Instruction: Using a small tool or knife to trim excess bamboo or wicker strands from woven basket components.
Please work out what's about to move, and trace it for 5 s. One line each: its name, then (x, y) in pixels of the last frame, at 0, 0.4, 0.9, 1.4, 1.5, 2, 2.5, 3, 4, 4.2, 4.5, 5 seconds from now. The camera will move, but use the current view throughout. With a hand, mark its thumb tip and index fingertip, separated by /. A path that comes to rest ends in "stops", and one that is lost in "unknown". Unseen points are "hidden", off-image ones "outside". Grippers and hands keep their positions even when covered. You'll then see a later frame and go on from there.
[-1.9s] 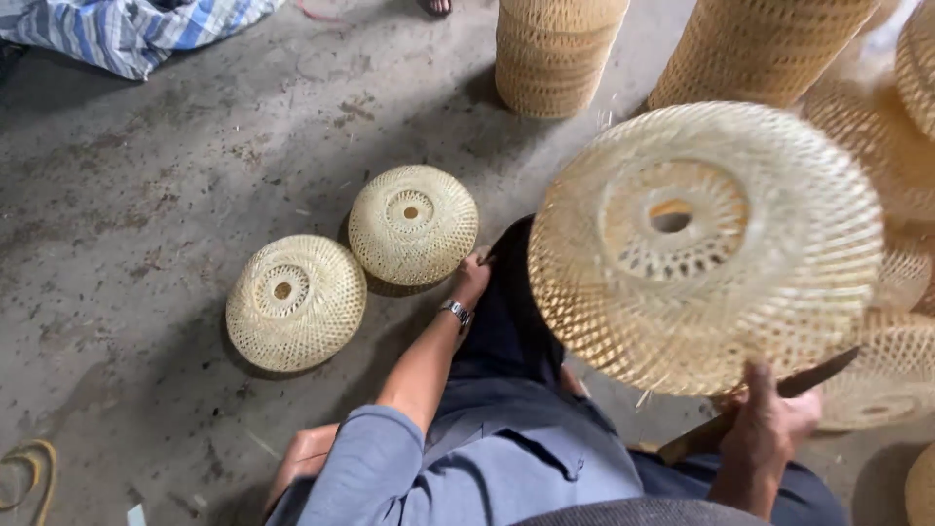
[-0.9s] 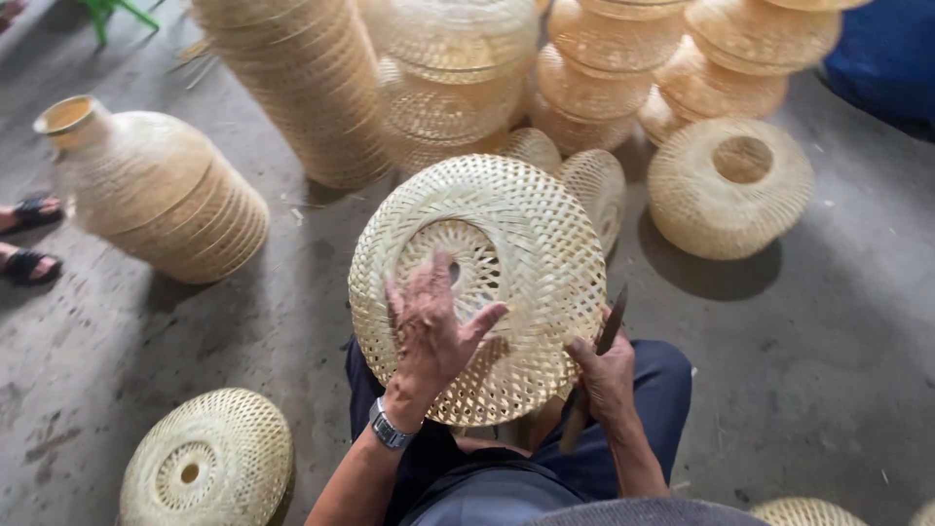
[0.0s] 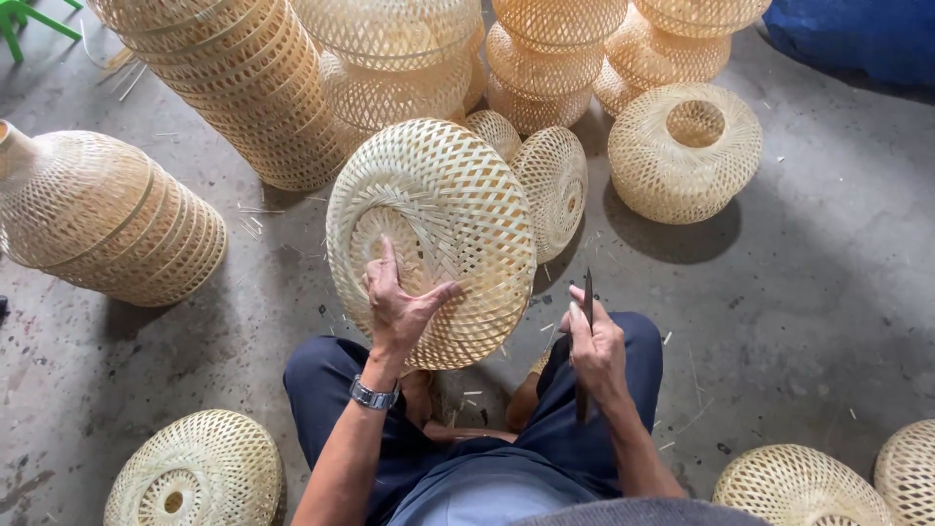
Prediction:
round woven bamboo lampshade: (430, 244) (435, 224) (418, 238) (417, 248) (418, 253) (408, 273) (406, 279) (414, 262) (430, 267) (429, 260) (422, 247) (416, 243)
knife with wooden handle: (586, 345) (555, 315) (553, 321) (563, 277) (567, 279) (552, 283) (542, 290) (567, 294) (558, 360) (552, 351) (530, 297) (521, 279)
left hand: (460, 292)/(381, 240) (459, 313)/(375, 232) (440, 280)/(355, 238) (424, 300)/(348, 238) (420, 301)/(350, 236) (406, 305)/(352, 223) (407, 319)/(354, 228) (408, 314)/(352, 227) (379, 250)/(393, 238) (376, 249)/(390, 234) (388, 252)/(368, 232) (403, 264)/(356, 234)
right hand: (573, 309)/(571, 288) (531, 286)/(546, 249) (518, 294)/(537, 258) (523, 253)/(524, 226) (516, 257)/(513, 230) (510, 295)/(496, 264) (511, 313)/(495, 280) (517, 293)/(524, 244) (554, 298)/(529, 296) (523, 296)/(518, 276) (490, 280)/(503, 241) (472, 269)/(487, 247)

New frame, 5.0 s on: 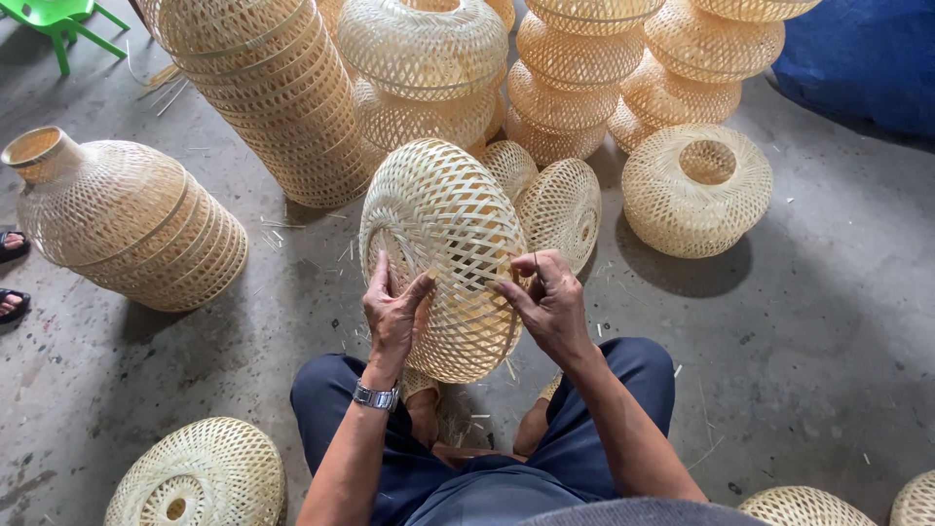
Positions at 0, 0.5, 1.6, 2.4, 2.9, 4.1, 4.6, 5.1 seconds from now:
round woven bamboo lampshade: (444, 260) (434, 258) (390, 256) (348, 297) (345, 296) (412, 264) (377, 280) (390, 269)
knife with wooden handle: (545, 300) (549, 308) (571, 341) (475, 312) (536, 334) (533, 335) (512, 344) (522, 338)
left hand: (431, 280)/(385, 249) (435, 289)/(375, 253) (460, 299)/(356, 242) (422, 363)/(338, 296) (416, 362)/(351, 294) (214, 427)/(182, 435) (277, 503)/(200, 518) (274, 468)/(206, 492)
right hand: (498, 287)/(513, 267) (506, 294)/(520, 282) (550, 293)/(544, 271) (418, 312)/(387, 282) (509, 275)/(508, 285) (514, 297)/(528, 305) (488, 311)/(498, 316) (497, 310)/(510, 315)

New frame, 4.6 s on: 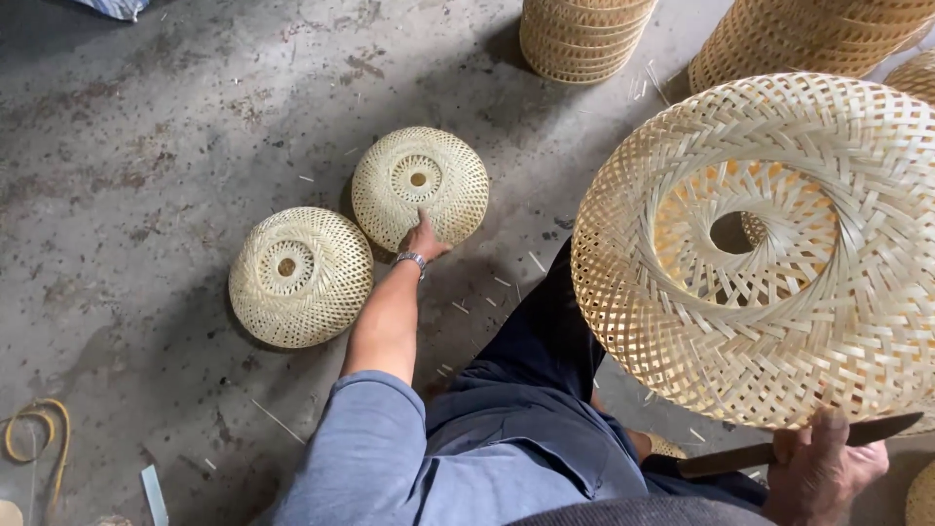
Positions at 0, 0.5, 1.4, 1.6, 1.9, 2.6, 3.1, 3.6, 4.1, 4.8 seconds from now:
round woven bamboo lampshade: (767, 251) (782, 255) (777, 278) (834, 265) (785, 274) (764, 268) (745, 261) (741, 261) (752, 262) (752, 263)
knife with wooden handle: (796, 447) (800, 451) (752, 457) (780, 482) (785, 459) (778, 455) (778, 450) (767, 448) (803, 400) (836, 408)
left hand: (449, 251)/(416, 204) (471, 234)/(433, 195) (745, 415)/(800, 259) (691, 390)/(789, 238) (702, 400)/(773, 244) (738, 312)/(776, 239) (718, 227)/(729, 204) (682, 330)/(749, 208) (689, 332)/(747, 205) (690, 335)/(744, 204)
right hand: (832, 406)/(816, 413) (822, 409)/(818, 423) (780, 435)/(772, 421) (863, 462)/(832, 411) (832, 430)/(810, 388) (782, 410)/(834, 381) (796, 405)/(830, 377) (823, 403)/(823, 379) (743, 319)/(795, 273) (773, 326)/(784, 285)

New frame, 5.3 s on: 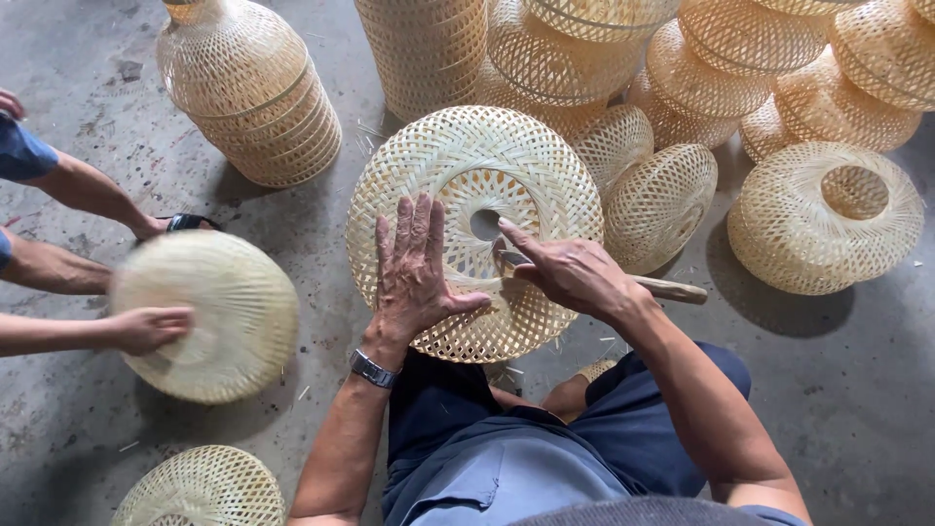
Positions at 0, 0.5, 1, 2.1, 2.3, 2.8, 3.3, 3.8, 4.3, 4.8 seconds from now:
round woven bamboo lampshade: (475, 232) (473, 233) (472, 232) (471, 233) (470, 231) (486, 243) (490, 238) stops
knife with wooden handle: (599, 275) (587, 272) (633, 252) (627, 271) (605, 260) (612, 199) (658, 193) (607, 267) (614, 273) (611, 282)
left hand: (490, 307)/(433, 203) (489, 308)/(432, 204) (487, 306)/(432, 202) (488, 309)/(459, 210) (490, 311)/(460, 210) (492, 302)/(458, 204) (487, 298)/(458, 205) (485, 273)/(465, 206) (479, 227)/(469, 232) (457, 250)/(453, 253)
right hand: (518, 271)/(506, 215) (509, 264)/(490, 228) (560, 212)/(552, 185) (558, 227)/(545, 191) (517, 257)/(501, 202) (520, 240)/(506, 231) (593, 168)/(580, 130) (593, 236)/(586, 239) (589, 256)/(592, 230) (586, 256)/(592, 230)

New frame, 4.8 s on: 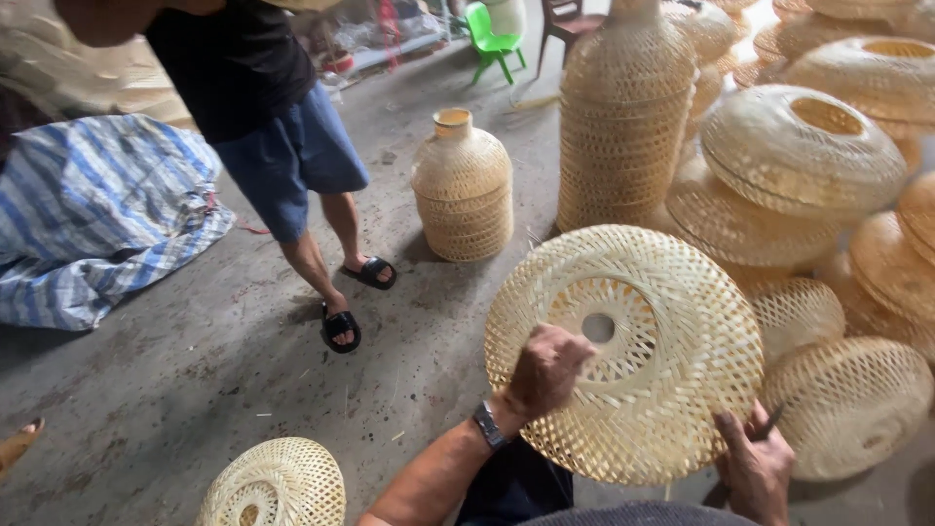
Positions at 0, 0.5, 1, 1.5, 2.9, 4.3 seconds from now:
round woven bamboo lampshade: (624, 354) (615, 348) (606, 344) (603, 342) (682, 345) (671, 308)
knife with wooden handle: (748, 456) (721, 481) (725, 483) (752, 445) outside (788, 489)
left hand: (588, 351)/(583, 353) (565, 347)/(557, 307) (600, 367)/(582, 347) (619, 390)/(596, 358) (708, 422)/(661, 337) (685, 417)/(661, 353)
right hand: (723, 414)/(737, 391) (718, 409)/(720, 391) (722, 415)/(727, 391) (656, 402)/(663, 350) (798, 488)/(759, 484) (706, 411)/(706, 368)

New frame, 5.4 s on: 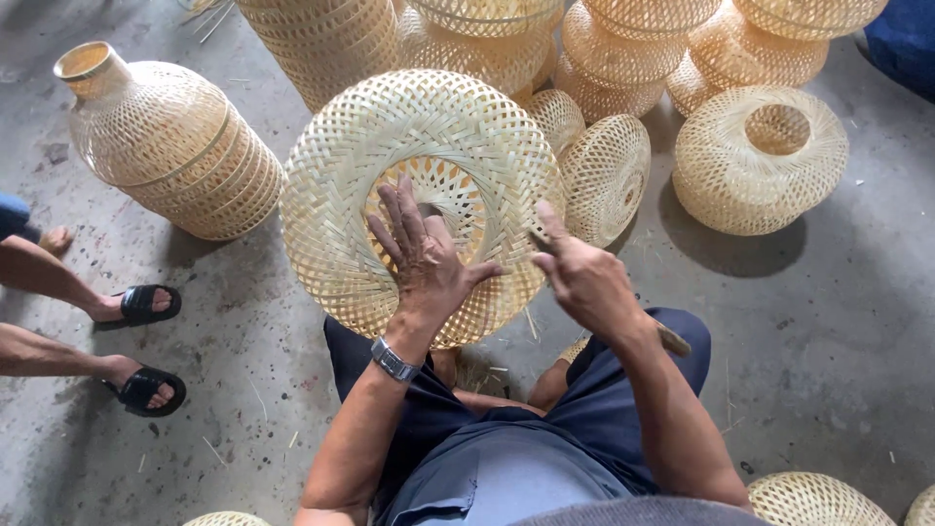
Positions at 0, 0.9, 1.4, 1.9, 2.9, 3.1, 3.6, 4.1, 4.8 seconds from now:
round woven bamboo lampshade: (422, 207) (417, 208) (473, 187) (465, 210) (451, 189) (462, 193) (456, 201) (444, 167) (450, 214)
knife with wooden handle: (609, 295) (612, 271) (587, 320) (598, 303) (587, 299) (584, 291) (594, 281) (577, 296) (566, 361)
left hand: (506, 274)/(435, 231) (495, 280)/(427, 232) (488, 251)/(440, 210) (453, 225)/(417, 221) (440, 234)/(405, 220) (433, 215)/(421, 220) (443, 216)/(410, 216) (430, 213)/(412, 205) (477, 239)/(423, 221)
right hand: (545, 252)/(556, 196) (566, 219)/(565, 186) (574, 270)/(569, 271) (575, 255)/(580, 237) (539, 264)/(555, 246) (566, 243)/(575, 218) (547, 248)/(567, 212) (538, 264)/(553, 217) (570, 297)/(556, 298)

